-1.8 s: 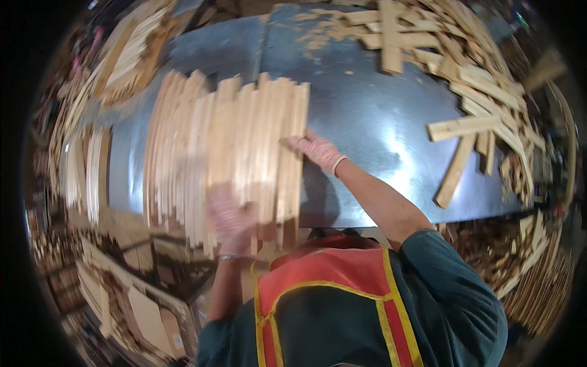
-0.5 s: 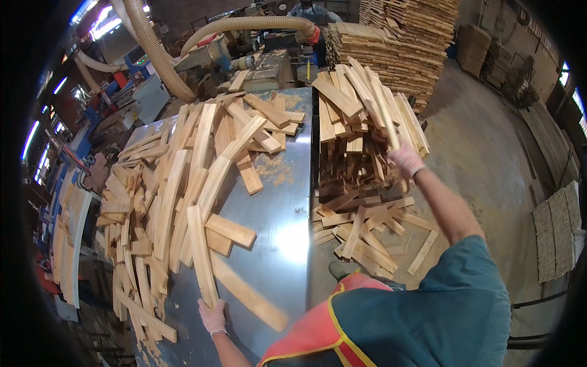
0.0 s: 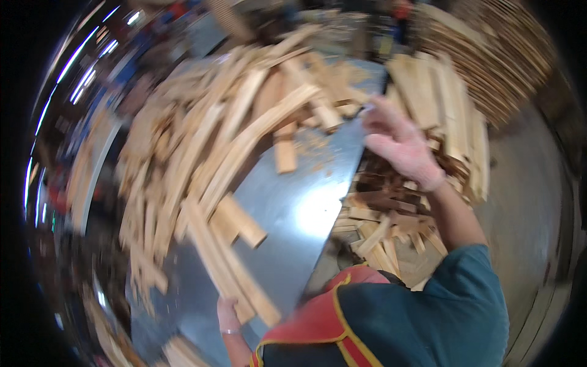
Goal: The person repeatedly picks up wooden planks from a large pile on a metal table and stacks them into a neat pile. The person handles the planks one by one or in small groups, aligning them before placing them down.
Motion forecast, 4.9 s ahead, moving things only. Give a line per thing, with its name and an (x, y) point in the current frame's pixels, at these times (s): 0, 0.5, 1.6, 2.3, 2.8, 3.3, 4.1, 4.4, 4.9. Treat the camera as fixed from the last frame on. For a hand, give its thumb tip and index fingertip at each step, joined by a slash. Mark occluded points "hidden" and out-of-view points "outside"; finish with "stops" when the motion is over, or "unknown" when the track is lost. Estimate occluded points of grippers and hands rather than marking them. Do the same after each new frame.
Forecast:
pale wooden plank: (216, 261) (206, 343) hidden outside outside outside outside outside hidden
tan wooden plank: (246, 280) (246, 280) (246, 280) (224, 280) (211, 328) (226, 312) (210, 324) (219, 332) (208, 365)
pale wooden plank: hidden (181, 231) (181, 231) (234, 186) (205, 276) (209, 288) stops
tan wooden plank: hidden (230, 224) (230, 224) (230, 224) (230, 224) (214, 211) (210, 291) (214, 329) (210, 360)
left hand: (235, 299)/(233, 287) (252, 358)/(251, 359) (232, 349)/(214, 348) (251, 325)/(231, 321) (245, 361)/(241, 356) (249, 366)/outside (227, 343)/(223, 330) (235, 343)/(235, 337) outside
right hand: (373, 143)/(374, 98) (99, 189)/(65, 59) (218, 84)/outside (237, 171)/(224, 146) (243, 275)/(237, 262) (251, 245)/(251, 224) (231, 302)/(230, 300) (237, 338)/(240, 336) (229, 212)/(238, 200)

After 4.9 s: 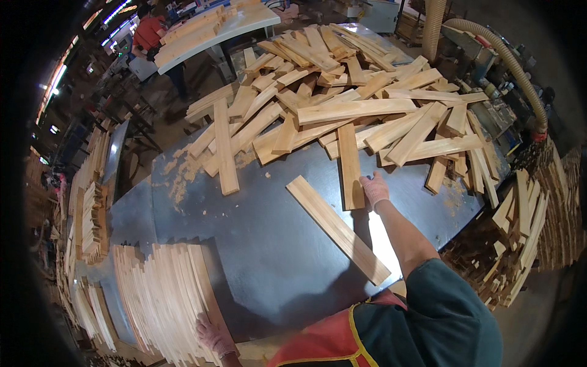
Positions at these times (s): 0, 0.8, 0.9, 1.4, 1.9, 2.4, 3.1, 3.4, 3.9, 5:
tan wooden plank: (196, 295) (204, 307) (204, 307) hidden hidden hidden hidden hidden hidden hidden
tan wooden plank: (206, 294) (213, 305) (213, 305) hidden hidden hidden hidden hidden hidden hidden
tan wooden plank: (349, 165) (268, 259) (261, 268) (208, 297) (214, 304) (214, 304) hidden hidden hidden hidden
pale wooden plank: (358, 110) (358, 110) (358, 110) (324, 131) (316, 208) (235, 270) (216, 297) (216, 297) (216, 297) hidden
pale wooden plank: hidden hidden hidden hidden (367, 143) (367, 143) (367, 143) (280, 201) (243, 264) (210, 290)
tan wooden plank: hidden hidden hidden hidden hidden hidden (360, 145) (324, 164) (291, 225) (220, 279)
pale wooden plank: hidden hidden hidden hidden hidden hidden (375, 178) (375, 178) (375, 178) (385, 224)
left hand: (219, 324)/(201, 315) (290, 284)/(288, 275) (278, 293)/(275, 286) (240, 314)/(216, 301) (297, 269)/(304, 261) (259, 328)/(248, 321) (270, 277)/(244, 265) (263, 265)/(236, 245) (264, 328)/(252, 315) (247, 324)/(226, 314)
right hand: (358, 179)/(368, 175) (307, 283)/(304, 275) (322, 263)/(320, 260) (345, 181)/(357, 158) (328, 258)/(310, 246) (347, 222)/(350, 219) (291, 228)/(290, 224) (327, 179)/(324, 153) (313, 234)/(318, 220) (391, 234)/(387, 205)

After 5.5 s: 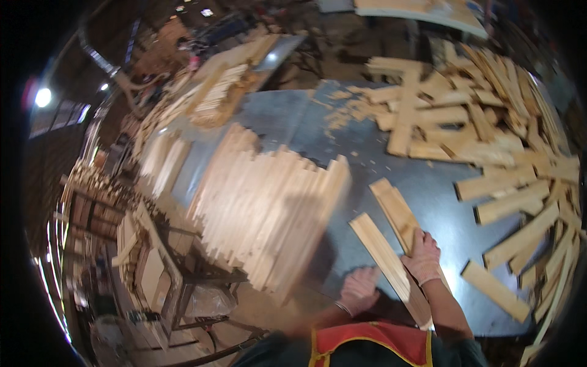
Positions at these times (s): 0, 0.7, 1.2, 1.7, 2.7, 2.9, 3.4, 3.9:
pale wooden plank: (390, 266) (324, 228) (325, 221) hidden hidden hidden hidden hidden
tan wooden plank: (405, 228) (388, 255) (334, 229) hidden hidden hidden hidden hidden
pale wooden plank: hidden hidden hidden (476, 228) (412, 240) (358, 228) (323, 245) hidden
pale wooden plank: hidden hidden hidden (481, 207) (469, 251) (458, 249) (534, 153) hidden
pale wooden plank: hidden hidden hidden hidden (443, 210) (443, 210) (393, 204) (361, 206)
left hand: (374, 292)/(377, 268) (320, 263)/(313, 246) (332, 266)/(322, 246) (396, 266)/(401, 239) (386, 286)/(390, 276) (329, 281)/(327, 264) (361, 263)/(358, 238) (364, 240)/(350, 215)
right hand: (407, 256)/(421, 229) (389, 275)/(402, 246) (339, 256)/(341, 247) (511, 279)/(518, 278) (447, 290)/(468, 273) (435, 290)/(460, 273) (535, 184)/(548, 172) (473, 205)/(479, 180)

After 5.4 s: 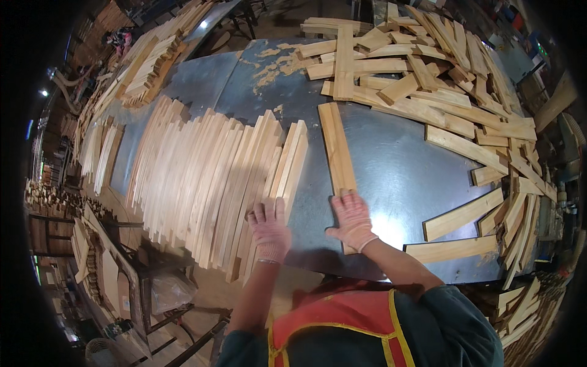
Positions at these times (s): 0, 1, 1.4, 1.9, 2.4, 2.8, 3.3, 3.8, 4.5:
pale wooden plank: (451, 249) (451, 249) (451, 249) (451, 249) (451, 249) (462, 247) (410, 239) (392, 226) (331, 203)
knotted wooden plank: (463, 214) (463, 214) (470, 207) (445, 216) (361, 199) (293, 186) hidden hidden hidden
pale wooden plank: (465, 149) (465, 149) (465, 149) (517, 208) (369, 205) (304, 190) hidden hidden hidden
pale wooden plank: hidden hidden hidden hidden hidden (516, 181) (484, 176) (439, 173) (474, 158)
left hand: (289, 225)/(276, 197) (388, 221)/(399, 197) (433, 233)/(441, 209) (400, 248)/(407, 242) (338, 260)/(332, 239) (287, 243)/(276, 229) (386, 247)/(395, 216) (359, 260)/(346, 239) (307, 240)/(297, 225)
right hand: (331, 226)/(334, 197) (503, 326)/(514, 325) (510, 244)/(521, 243) (488, 234)/(487, 225) (338, 280)/(336, 265) (403, 261)/(404, 239) (451, 190)/(457, 184) (456, 169)/(451, 164) (379, 199)/(378, 199)

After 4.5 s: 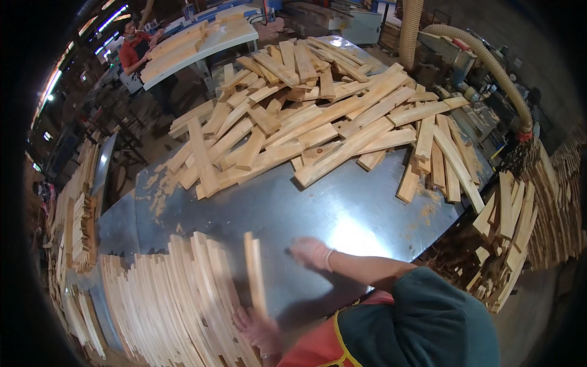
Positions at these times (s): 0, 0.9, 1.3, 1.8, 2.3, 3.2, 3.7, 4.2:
pale wooden plank: (256, 280) (232, 297) hidden hidden hidden hidden hidden hidden
pale wooden plank: (344, 152) (344, 152) (334, 179) (262, 245) (233, 294) hidden hidden hidden
short wooden plank: hidden (282, 73) (284, 46) stops
knotted wooden plank: hidden hidden hidden (378, 130) (339, 149) (310, 275) (258, 274) (245, 261)
pale wooden plank: hidden hidden hidden hidden hidden (317, 215) (269, 292) (231, 277)
left hand: (262, 318)/(245, 312) (287, 300)/(267, 291) (285, 301)/(266, 291) (286, 289)/(277, 279) (253, 328)/(236, 321) (309, 312)/(280, 301) (292, 324)/(276, 310) (262, 318)/(242, 309)
right hand: (288, 251)/(289, 250) (305, 98)/(305, 97) (341, 181)/(333, 170) (279, 269)/(281, 257) (328, 162)/(332, 161) (310, 262)/(311, 252) (275, 300)/(277, 292) (307, 210)/(304, 208)

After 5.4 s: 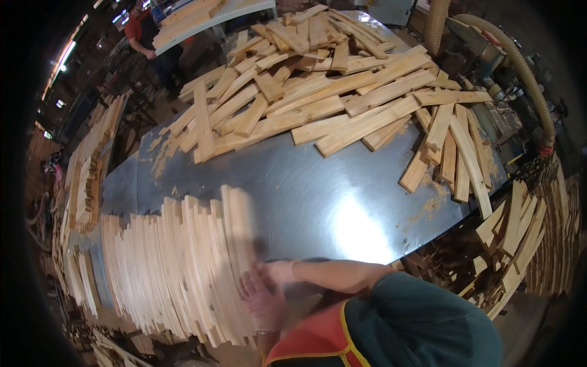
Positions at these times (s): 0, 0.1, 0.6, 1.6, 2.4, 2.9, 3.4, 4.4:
tan wooden plank: (367, 127) (367, 127) (329, 161) (275, 220) (239, 231) hidden hidden hidden
knotted wooden plank: hidden hidden (407, 112) (300, 225) (247, 242) (248, 241) (248, 241) hidden
pair of wooden planks: (438, 131) (438, 131) (438, 131) (438, 131) (442, 129) (427, 126) (370, 208) (264, 252)
pale wooden plank: hidden hidden hidden hidden hidden hidden (459, 106) (388, 136)
left hand: (276, 286)/(251, 271) (262, 282)/(238, 268) (252, 283)/(236, 270) (283, 278)/(266, 264) (253, 284)/(240, 264) (258, 279)/(243, 260) (290, 275)/(274, 251) (275, 290)/(258, 279)
right hand: (263, 283)/(263, 270) (267, 265)/(261, 254) (330, 171)/(331, 168) (296, 220)/(300, 217) (440, 146)/(438, 156) (413, 141)/(410, 143) (348, 249)/(338, 247) (399, 125)/(400, 120)

